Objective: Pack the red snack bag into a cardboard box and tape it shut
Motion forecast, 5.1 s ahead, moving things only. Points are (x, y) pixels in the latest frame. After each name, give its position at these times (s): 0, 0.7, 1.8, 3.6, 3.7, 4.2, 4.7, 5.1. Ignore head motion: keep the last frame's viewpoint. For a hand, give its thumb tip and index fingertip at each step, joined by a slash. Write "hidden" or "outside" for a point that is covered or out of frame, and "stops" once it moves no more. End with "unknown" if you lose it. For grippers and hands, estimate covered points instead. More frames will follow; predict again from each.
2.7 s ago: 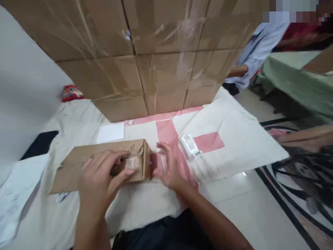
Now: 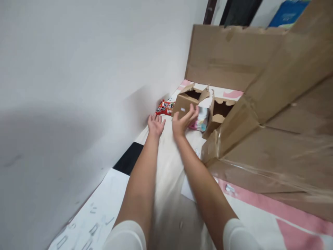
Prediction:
cardboard box with torn flaps: (189, 103) (189, 102) hidden outside outside outside outside outside
red snack bag: (165, 108) (165, 105) outside outside outside outside outside outside
folded white paper: (189, 189) (189, 189) outside hidden outside outside (171, 150) (181, 149)
left hand: (151, 114)/(156, 113) (169, 113)/(169, 108) unknown
right hand: (177, 115)/(189, 105) (185, 112)/(185, 107) unknown

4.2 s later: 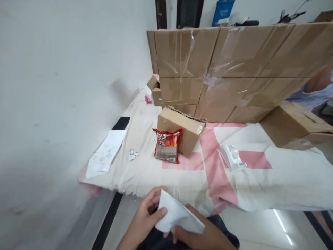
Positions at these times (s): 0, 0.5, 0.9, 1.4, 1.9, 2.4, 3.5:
cardboard box with torn flaps: (182, 129) (182, 129) (178, 127) (182, 147) (178, 162) (169, 171) (167, 155)
red snack bag: (168, 145) (168, 145) (169, 150) (126, 145) (161, 137) (169, 150) (183, 153)
folded white paper: (177, 215) (144, 111) (149, 109) stops
left hand: (165, 206)/(165, 190) (141, 117)/(140, 116) (170, 150)/(162, 142) (140, 154)/(120, 140) (158, 150)/(155, 130) (158, 157)/(167, 142) (168, 140)/(170, 136)
right hand: (175, 227)/(170, 226) (182, 217)/(177, 199) (198, 131)/(201, 122) (203, 153)/(198, 154) (200, 193)/(196, 178) (194, 190)/(182, 161) (197, 173)/(205, 153)

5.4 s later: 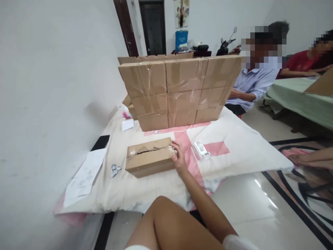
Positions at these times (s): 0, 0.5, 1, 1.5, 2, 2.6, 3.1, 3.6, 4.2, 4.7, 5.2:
cardboard box with torn flaps: (150, 157) (147, 158) (142, 160) stops
strip of clear tape: hidden hidden hidden hidden hidden hidden (207, 155) (206, 156) (206, 158) (189, 173) (182, 188)
right hand: (172, 155)/(170, 145) (173, 156)/(171, 145) (201, 154)/(198, 147) (209, 147)/(205, 153) (204, 150)/(207, 155) (208, 155)/(211, 163) (206, 153)/(213, 162) (204, 154)/(213, 161) (207, 156)/(213, 162) (190, 175)/(190, 175) (184, 189)/(183, 189)

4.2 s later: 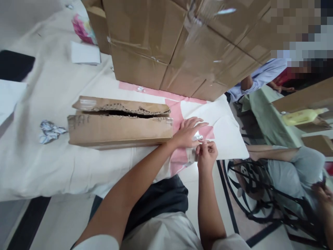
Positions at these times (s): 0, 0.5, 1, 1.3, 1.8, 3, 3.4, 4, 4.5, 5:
cardboard box with torn flaps: (121, 124) (121, 124) (121, 124) (121, 124) (121, 124) (130, 129) (130, 128) (131, 128) (133, 129) (135, 129)
strip of clear tape: (201, 142) (189, 163) (180, 186) (187, 174) (176, 204) (143, 128) (139, 128) (140, 128) (138, 131) (141, 129)
left hand: (201, 140)/(208, 124) (191, 166)/(193, 159) (179, 189)/(175, 189) (177, 222)/(175, 219) (139, 215)/(126, 207) (133, 138)/(138, 123) (133, 141)/(140, 127) (134, 146)/(139, 134) (127, 148)/(134, 133) (61, 88)/(60, 86)
right hand: (205, 141)/(206, 148) (189, 165)/(188, 165) (183, 188)/(182, 189) (189, 176)/(189, 180) (183, 207)/(177, 215) (146, 128)/(153, 135) (142, 128)/(150, 131) (141, 125)/(156, 120) (152, 111)/(152, 117) (154, 111)/(153, 119)

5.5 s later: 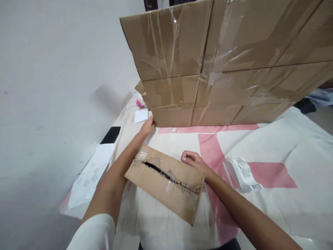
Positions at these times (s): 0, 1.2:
left hand: (158, 120)/(157, 117) (150, 119)/(149, 117)

